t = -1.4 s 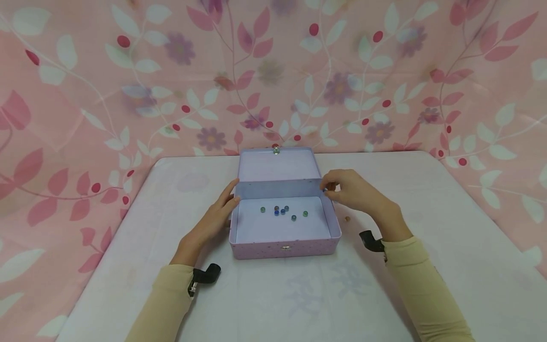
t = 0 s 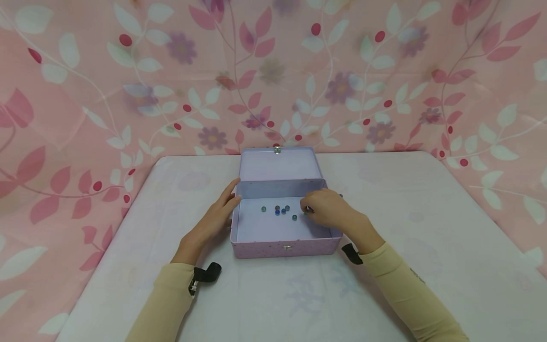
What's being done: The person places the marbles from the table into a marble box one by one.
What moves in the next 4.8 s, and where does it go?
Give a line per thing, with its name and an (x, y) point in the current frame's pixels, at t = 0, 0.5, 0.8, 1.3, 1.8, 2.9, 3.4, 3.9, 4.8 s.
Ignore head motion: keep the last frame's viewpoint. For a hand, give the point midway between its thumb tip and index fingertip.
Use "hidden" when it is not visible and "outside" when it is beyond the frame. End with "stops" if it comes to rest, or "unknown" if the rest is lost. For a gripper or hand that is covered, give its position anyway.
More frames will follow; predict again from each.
dark blue marble: (307, 210) (294, 207) stops
right hand: (305, 214) (304, 213) (305, 208) (314, 197) (318, 193) (343, 202) (348, 217) (348, 216) (340, 197)

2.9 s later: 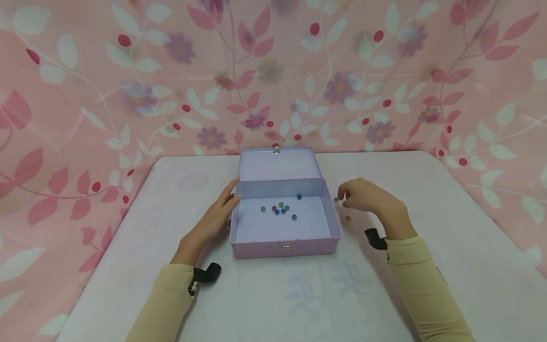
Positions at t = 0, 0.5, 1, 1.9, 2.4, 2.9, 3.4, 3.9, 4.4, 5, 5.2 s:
amber marble: (348, 219) (348, 219) (345, 215) hidden hidden (330, 189) (318, 194) (309, 203) (306, 208) stops
right hand: (342, 202) (347, 217) (348, 216) (340, 196) (332, 192) (326, 190) (314, 198) (307, 205) (306, 211) stops

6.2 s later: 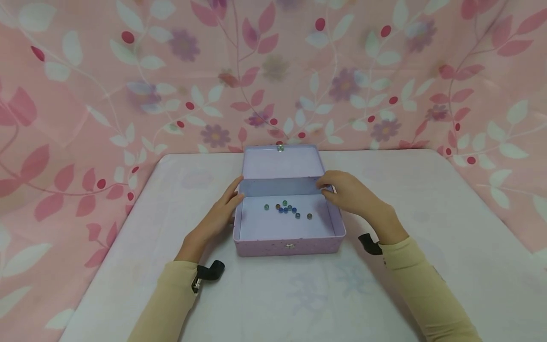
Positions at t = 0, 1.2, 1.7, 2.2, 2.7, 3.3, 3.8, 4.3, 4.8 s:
blue glass marble: (340, 198) (340, 198) (340, 198) (340, 197) (340, 198) (339, 197) (339, 194) (339, 191) (337, 186)
right hand: (319, 193) (345, 188) (342, 197) (340, 199) (343, 204) (339, 200) (338, 196) (338, 192) (336, 187)

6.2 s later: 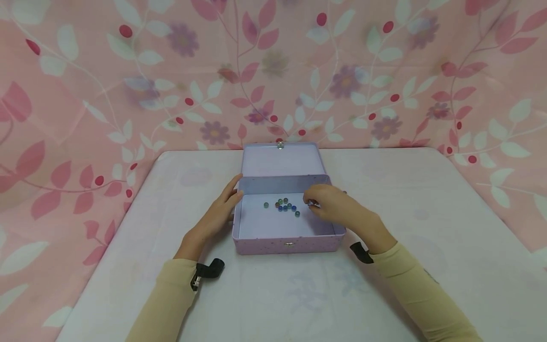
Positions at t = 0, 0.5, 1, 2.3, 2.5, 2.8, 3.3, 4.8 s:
blue glass marble: (309, 203) (309, 210) (311, 212) (292, 212) stops
right hand: (307, 207) (309, 213) (310, 213) (311, 200) (313, 198) (316, 196) (321, 190) (347, 190)

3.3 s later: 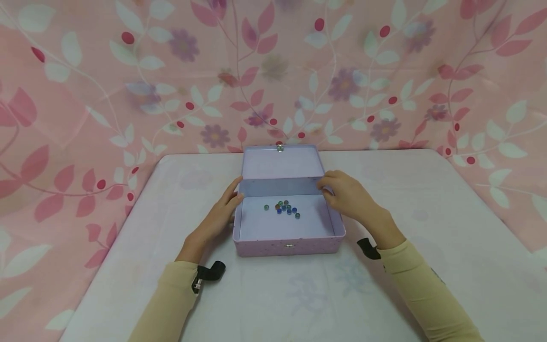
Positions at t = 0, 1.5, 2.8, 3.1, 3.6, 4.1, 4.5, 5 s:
blue glass marble: (344, 194) (344, 194) (344, 196) (342, 194) (339, 192) (337, 191) (336, 188) (331, 186)
right hand: (321, 192) (346, 192) (342, 196) (340, 194) (337, 192) (335, 191) (334, 188) (329, 187)

